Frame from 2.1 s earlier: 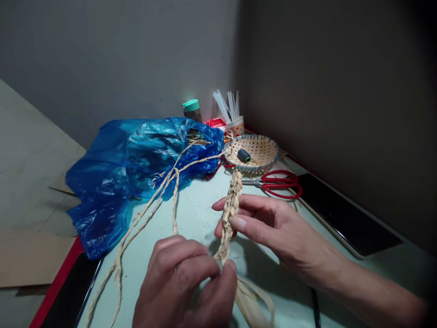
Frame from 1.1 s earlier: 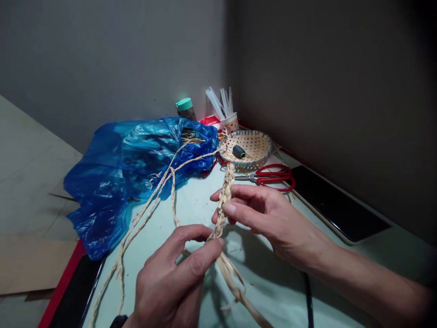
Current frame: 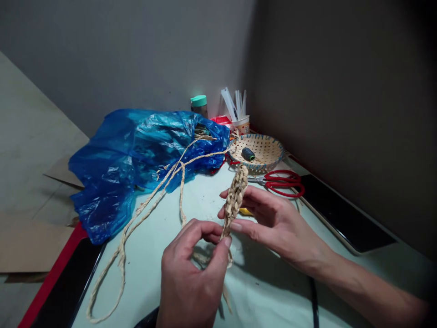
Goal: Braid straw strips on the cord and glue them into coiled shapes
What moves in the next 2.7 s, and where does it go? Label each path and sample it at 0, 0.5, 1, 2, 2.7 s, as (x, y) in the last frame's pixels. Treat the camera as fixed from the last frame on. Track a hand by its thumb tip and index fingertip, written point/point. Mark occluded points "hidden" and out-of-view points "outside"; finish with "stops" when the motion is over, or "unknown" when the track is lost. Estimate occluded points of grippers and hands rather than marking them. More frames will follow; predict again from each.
braided straw piece on cord: (234, 200) (235, 202) (243, 204) (239, 193) (209, 199)
left hand: (226, 235)/(227, 241) (223, 239)/(227, 247) (223, 239)/(227, 247) (230, 224)/(234, 228) (218, 214)/(209, 215)
right hand: (228, 225)/(223, 204) (229, 228)/(223, 209) (228, 228)/(228, 229) (233, 211)/(236, 217) (280, 198)/(270, 188)

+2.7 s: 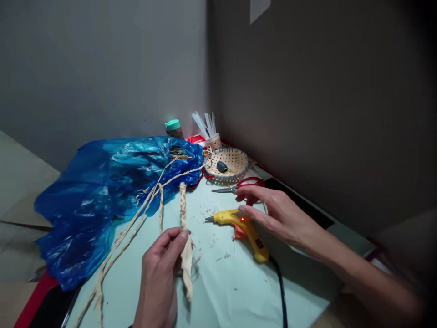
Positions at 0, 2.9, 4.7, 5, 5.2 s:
braided straw piece on cord: (184, 217) (188, 197) (173, 206) (185, 206) (202, 211)
red-handled scissors: (240, 190) (241, 249) (247, 196) (240, 195) (243, 195)
left hand: (191, 229)/(186, 231) (181, 232)/(180, 226) (167, 229)/(178, 219) (183, 236)/(189, 227) (200, 246)/(205, 234)
right hand: (240, 205)/(234, 197) (235, 259)/(227, 261) (252, 200)/(247, 201) (241, 200)/(238, 198) (206, 232)/(198, 222)

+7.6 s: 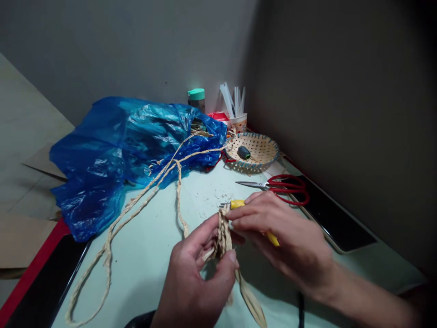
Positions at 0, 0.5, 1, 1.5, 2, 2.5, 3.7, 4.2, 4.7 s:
braided straw piece on cord: (225, 241) (222, 249) (232, 249) (227, 242) (221, 242) (213, 244) (187, 240) (198, 251) (208, 256)
red-handled scissors: (274, 188) (274, 188) (274, 188) (274, 188) (274, 188) (273, 182) hidden (241, 243) (241, 244)
left hand: (242, 251)/(231, 216) (238, 256)/(234, 235) (243, 251)/(252, 250) (236, 230)/(246, 243) (228, 237)/(232, 231) (221, 235)/(227, 229) (181, 212)/(188, 208) (189, 219)/(195, 209) (203, 225)/(203, 214)
right hand: (245, 230)/(234, 231) (243, 227)/(231, 212) (252, 251)/(243, 243) (245, 235)/(238, 234) (253, 210)/(240, 195) (282, 197)/(268, 189) unknown

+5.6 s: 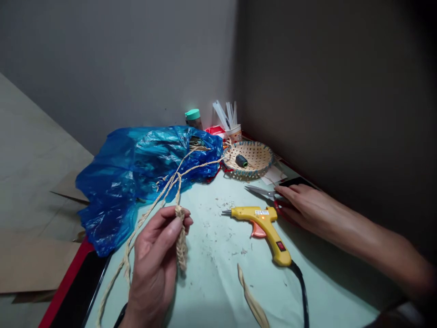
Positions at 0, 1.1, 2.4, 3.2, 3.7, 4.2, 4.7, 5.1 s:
braided straw piece on cord: (181, 241) (174, 239) (230, 231) (232, 235) (232, 238) (226, 240) (224, 243) (224, 243)
twisted straw offcut: (252, 300) outside hidden hidden hidden hidden hidden hidden
left hand: (180, 216)/(180, 211) (175, 210)/(172, 205) (192, 223)/(202, 207) (206, 234)/(215, 233) (214, 243)/(224, 240) (218, 239)/(230, 241) (220, 244)/(227, 250) (226, 244)/(225, 252)
right hand: (280, 203)/(276, 200) outside/(214, 286) (232, 233)/(228, 245) (227, 238)/(237, 256) (223, 244)/(235, 252) (226, 237)/(242, 258) (226, 241)/(248, 263) (225, 246)/(251, 267)

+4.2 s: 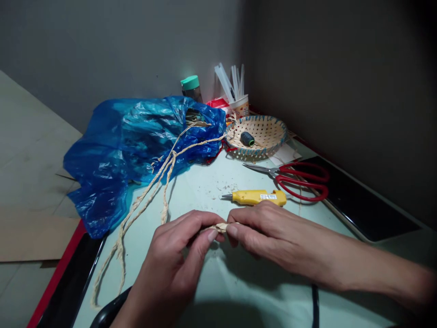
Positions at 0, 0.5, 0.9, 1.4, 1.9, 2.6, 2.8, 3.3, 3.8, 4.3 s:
braided straw piece on cord: (225, 229) (223, 231) (222, 232) (225, 228) (250, 251) (246, 237) (250, 239) (224, 231) (226, 198) (237, 193)
left hand: (215, 228)/(230, 231) (218, 233)/(226, 240) (225, 234)/(224, 243) (219, 224)/(221, 233) (220, 222)/(218, 238) (226, 229)/(226, 243) (227, 229)/(230, 244) (226, 224)/(225, 236) (198, 206)/(196, 212) (208, 221)/(205, 220)
right hand: (226, 225)/(244, 250) (225, 230)/(250, 255) (224, 235)/(255, 260) (228, 232)/(239, 249) (231, 214)/(229, 223) (234, 231)/(237, 239) (233, 230)/(243, 242) (232, 247)/(231, 264) (241, 214)/(251, 244) (229, 219)/(267, 254)

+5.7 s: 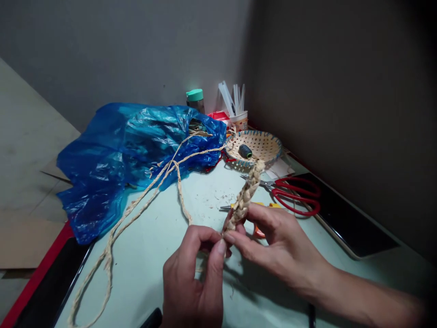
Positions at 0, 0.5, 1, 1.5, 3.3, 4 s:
braided straw piece on cord: (244, 199) (238, 197) (238, 200) (238, 202) (234, 203) (206, 203)
yellow hot glue gun: (264, 217) (264, 217) (264, 217) (264, 217) (264, 217) (275, 229)
left hand: (221, 239)/(225, 247) (234, 239)/(220, 218) (230, 229)/(220, 219) (235, 236)/(217, 226) (223, 239)/(220, 227) (211, 219)/(212, 225)
right hand: (226, 233)/(240, 243) (227, 231)/(244, 238) (228, 233)/(228, 244) (231, 228)/(233, 246) (228, 223)/(215, 216) (243, 192)/(243, 206)

